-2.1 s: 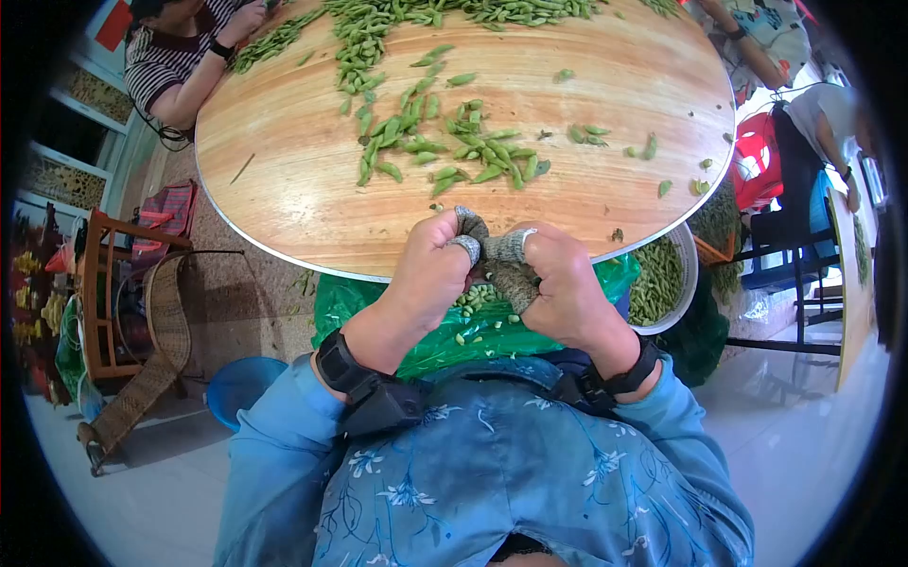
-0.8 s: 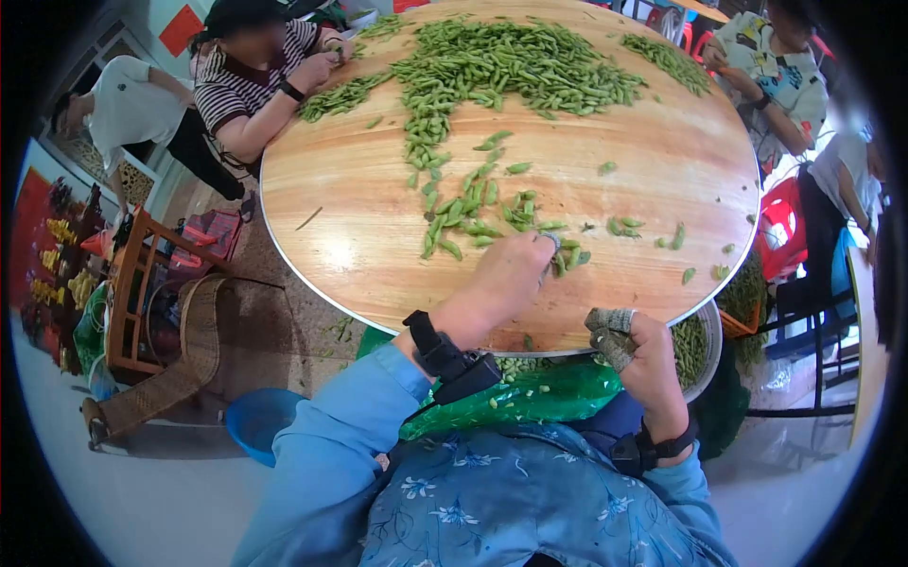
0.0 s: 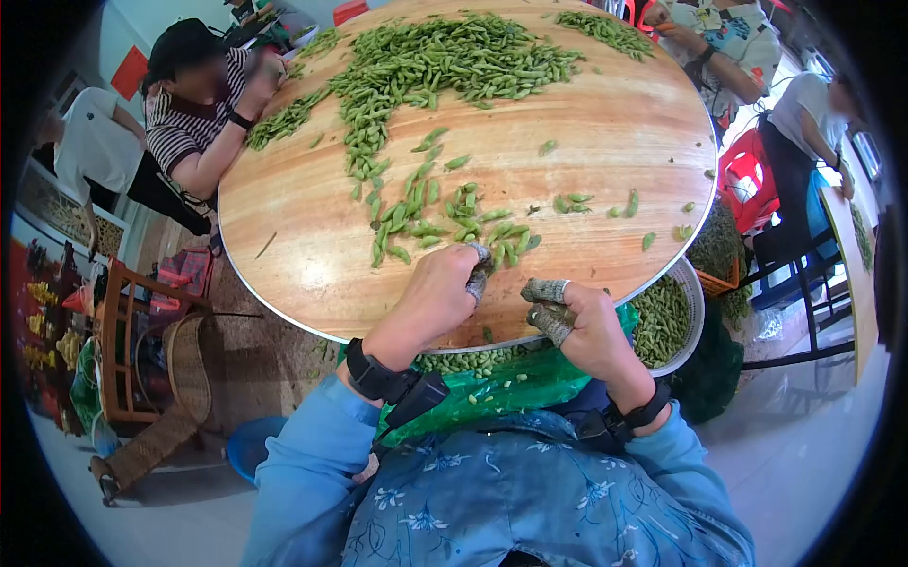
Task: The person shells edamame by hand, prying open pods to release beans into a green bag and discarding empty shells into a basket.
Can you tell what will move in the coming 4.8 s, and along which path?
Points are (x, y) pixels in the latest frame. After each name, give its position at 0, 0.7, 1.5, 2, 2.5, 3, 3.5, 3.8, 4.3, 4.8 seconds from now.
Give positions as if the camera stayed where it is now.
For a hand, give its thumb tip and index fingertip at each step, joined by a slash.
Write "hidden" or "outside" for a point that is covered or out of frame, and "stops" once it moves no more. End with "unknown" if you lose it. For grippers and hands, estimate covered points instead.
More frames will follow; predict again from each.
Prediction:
left hand: (479, 276)/(480, 265) (485, 248)/(484, 244) (488, 314)/(495, 290) (506, 324)/(497, 311) (498, 328)/(492, 317) (507, 331)/(501, 319) (485, 302)/(499, 315) (513, 335)/(509, 320) (489, 323)/(506, 315) (502, 338)/(495, 315)
right hand: (537, 314)/(531, 292) (535, 312)/(531, 290) (521, 306)/(515, 291) (540, 310)/(526, 298) (539, 306)/(529, 304) (534, 308)/(529, 303) (528, 312)/(520, 303) (524, 318)/(516, 312) (521, 317)/(513, 308) (523, 307)/(518, 300)

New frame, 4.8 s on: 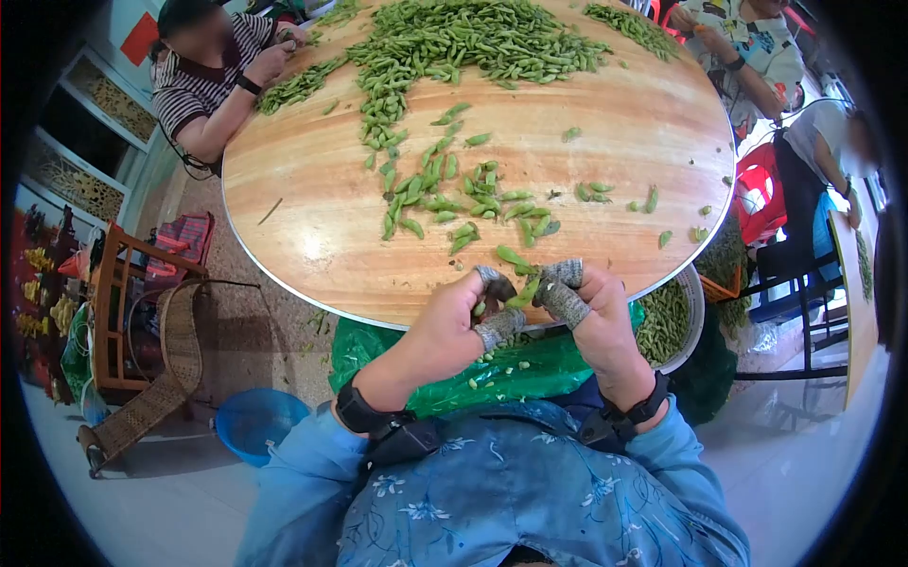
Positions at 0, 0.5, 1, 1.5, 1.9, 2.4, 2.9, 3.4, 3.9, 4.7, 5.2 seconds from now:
green edamame pod: (524, 295) (520, 284) (500, 306) (624, 268) hidden hidden hidden hidden hidden hidden hidden
green edamame pod: (512, 257) (512, 257) (512, 257) (512, 257) (512, 257) (528, 269) (530, 282) (526, 287) (527, 295) stops
left hand: (520, 323)/(513, 298) (511, 307)/(506, 315) (490, 314)/(500, 322) (437, 292)/(437, 283) (491, 315)/(492, 293) (514, 283)/(514, 271) (510, 311)/(513, 295) (510, 311)/(511, 289) (499, 325)/(508, 299) (520, 308)/(513, 304) (512, 281)/(507, 275)
right hand: (545, 292)/(539, 284) (537, 297)/(533, 286) (522, 321)/(514, 307) (639, 271)/(633, 255) (720, 300)/(725, 283) (561, 298)/(547, 284) (544, 296)/(531, 295) (538, 295)/(529, 295) (543, 300)/(532, 302) (545, 300)/(531, 285) (549, 302)/(536, 291)

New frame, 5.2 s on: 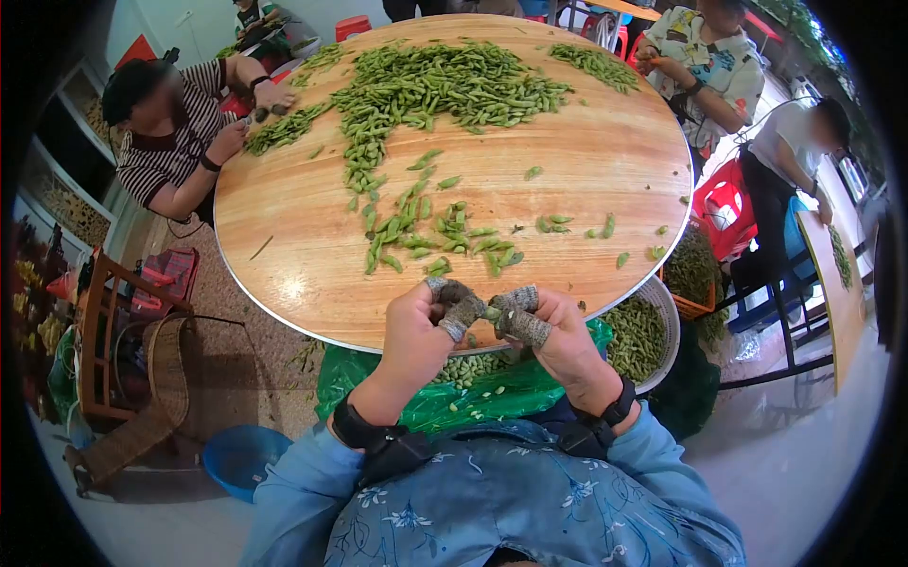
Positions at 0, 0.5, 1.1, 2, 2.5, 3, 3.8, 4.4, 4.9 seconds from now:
green edamame pod: (491, 313) (495, 322) (517, 336) (500, 338) (493, 330) (600, 337) hidden hidden hidden
left hand: (477, 302)/(472, 298) (487, 326)/(486, 311) (498, 340)/(501, 325) (482, 356)/(475, 326) (469, 348)/(465, 327) (465, 356)/(467, 340) (457, 298)/(454, 289) (441, 258)/(436, 252) (444, 287)/(435, 271)
right hand: (509, 319)/(498, 310) (501, 329)/(496, 317) (535, 335)/(528, 323) (498, 347)/(487, 340) (482, 346)/(478, 334) (599, 349)/(593, 329) (623, 318)/(621, 304) (502, 319)/(494, 308) (491, 308)/(484, 285)

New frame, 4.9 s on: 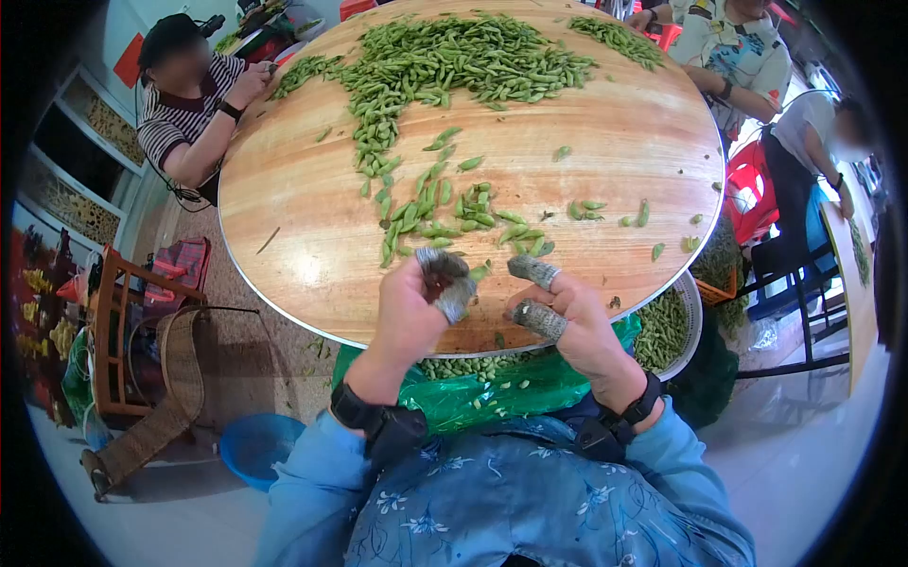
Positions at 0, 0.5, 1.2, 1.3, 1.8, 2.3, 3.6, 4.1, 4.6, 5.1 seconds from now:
green edamame pod: hidden (504, 313) (499, 305) (500, 306) (503, 310) (508, 312) (514, 324) (503, 321) (506, 321) (667, 296)
left hand: (471, 285)/(460, 267) (495, 321)/(494, 304) (480, 330)/(477, 319) (474, 334)/(478, 320) (483, 342)/(481, 322) (489, 336)/(488, 319) (484, 352)/(492, 336) (493, 338)/(495, 319) (497, 330)/(496, 329) (456, 281)/(451, 272)
right hand: (523, 309)/(514, 282) (523, 314)/(514, 298) (530, 307)/(518, 292) (529, 309)/(515, 296) (517, 308)/(505, 298) (535, 312)/(520, 301) (527, 325)/(515, 318) (519, 320)/(506, 315) (513, 326)/(507, 316) (666, 299)/(665, 279)

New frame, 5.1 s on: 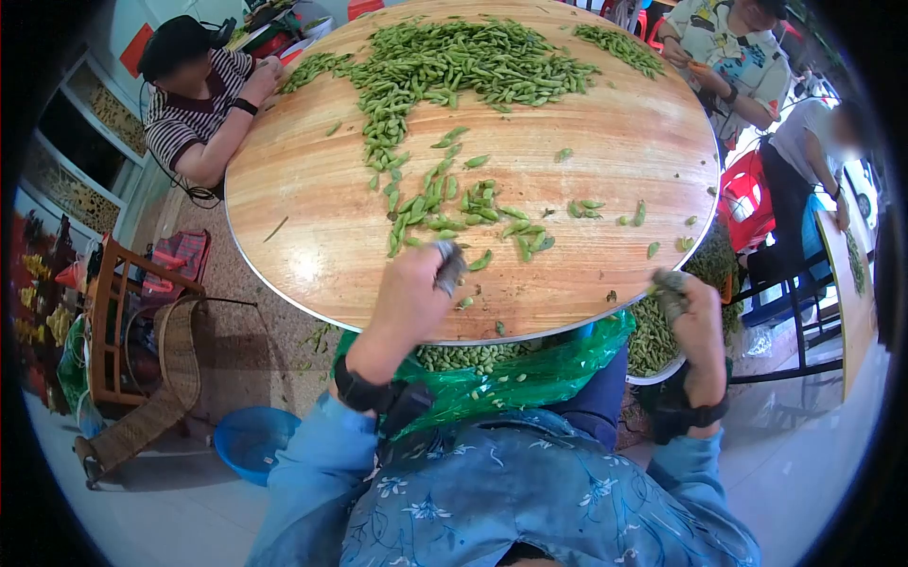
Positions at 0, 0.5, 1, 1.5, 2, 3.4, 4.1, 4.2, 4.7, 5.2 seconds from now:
green edamame pod: hidden hidden hidden hidden hidden hidden hidden hidden (455, 258) (498, 291)
left hand: (462, 269)/(457, 261) (463, 254)/(461, 254) (483, 297)/(482, 295) (491, 309)/(484, 293) (486, 302)/(492, 309) (477, 327)/(486, 314) (417, 250)/(414, 234) (420, 248)/(413, 237) (445, 262)/(451, 253) (480, 297)/(478, 280)
right hand: (660, 293)/(659, 274) (569, 300)/(560, 280) (515, 302)/(505, 297) (512, 293)/(506, 292) (512, 304)/(503, 301) (626, 277)/(625, 258) (579, 270)/(573, 258) (587, 278)/(579, 268) (528, 301)/(513, 284) (514, 305)/(502, 296)

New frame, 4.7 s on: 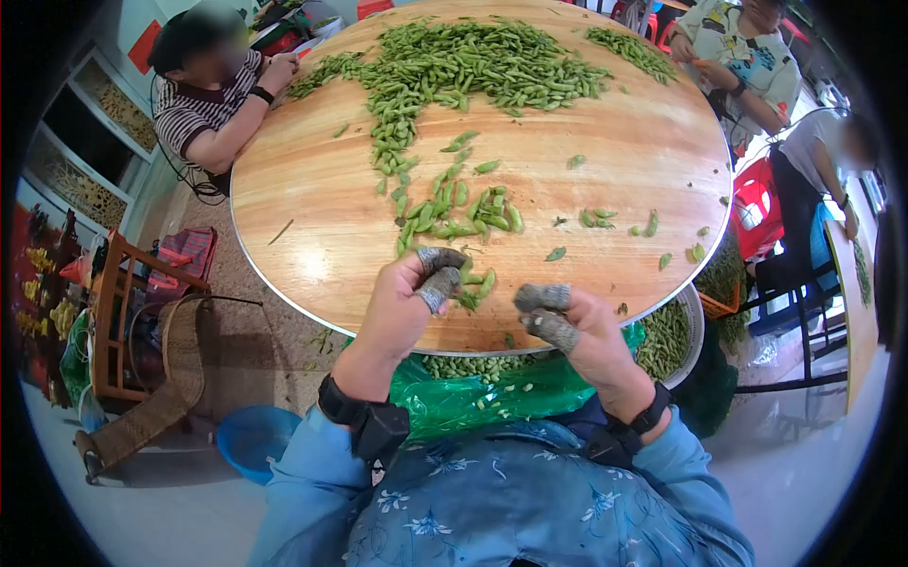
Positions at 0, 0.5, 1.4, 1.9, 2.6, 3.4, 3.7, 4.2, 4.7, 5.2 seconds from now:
green edamame pod: (464, 269) (508, 306) (507, 312) (500, 336) (642, 323) hidden hidden hidden hidden hidden
green edamame pod: (487, 285) (487, 285) (487, 285) (487, 285) (487, 285) (512, 305) (519, 320) stops
left hand: (453, 273)/(460, 263) (489, 311)/(487, 293) (494, 328)/(492, 313) (490, 349)/(489, 338) (434, 319)/(432, 305) (497, 319)/(493, 305) (509, 337)/(504, 318) (507, 336)/(496, 325) (510, 340)/(508, 329) (504, 331)/(511, 333)
right hand: (538, 315)/(524, 298) (524, 321)/(512, 310) (521, 321)/(514, 319) (511, 349)/(509, 343) (650, 326)/(648, 314) (544, 316)/(531, 306) (540, 325)/(525, 323) (532, 323)/(521, 318) stops

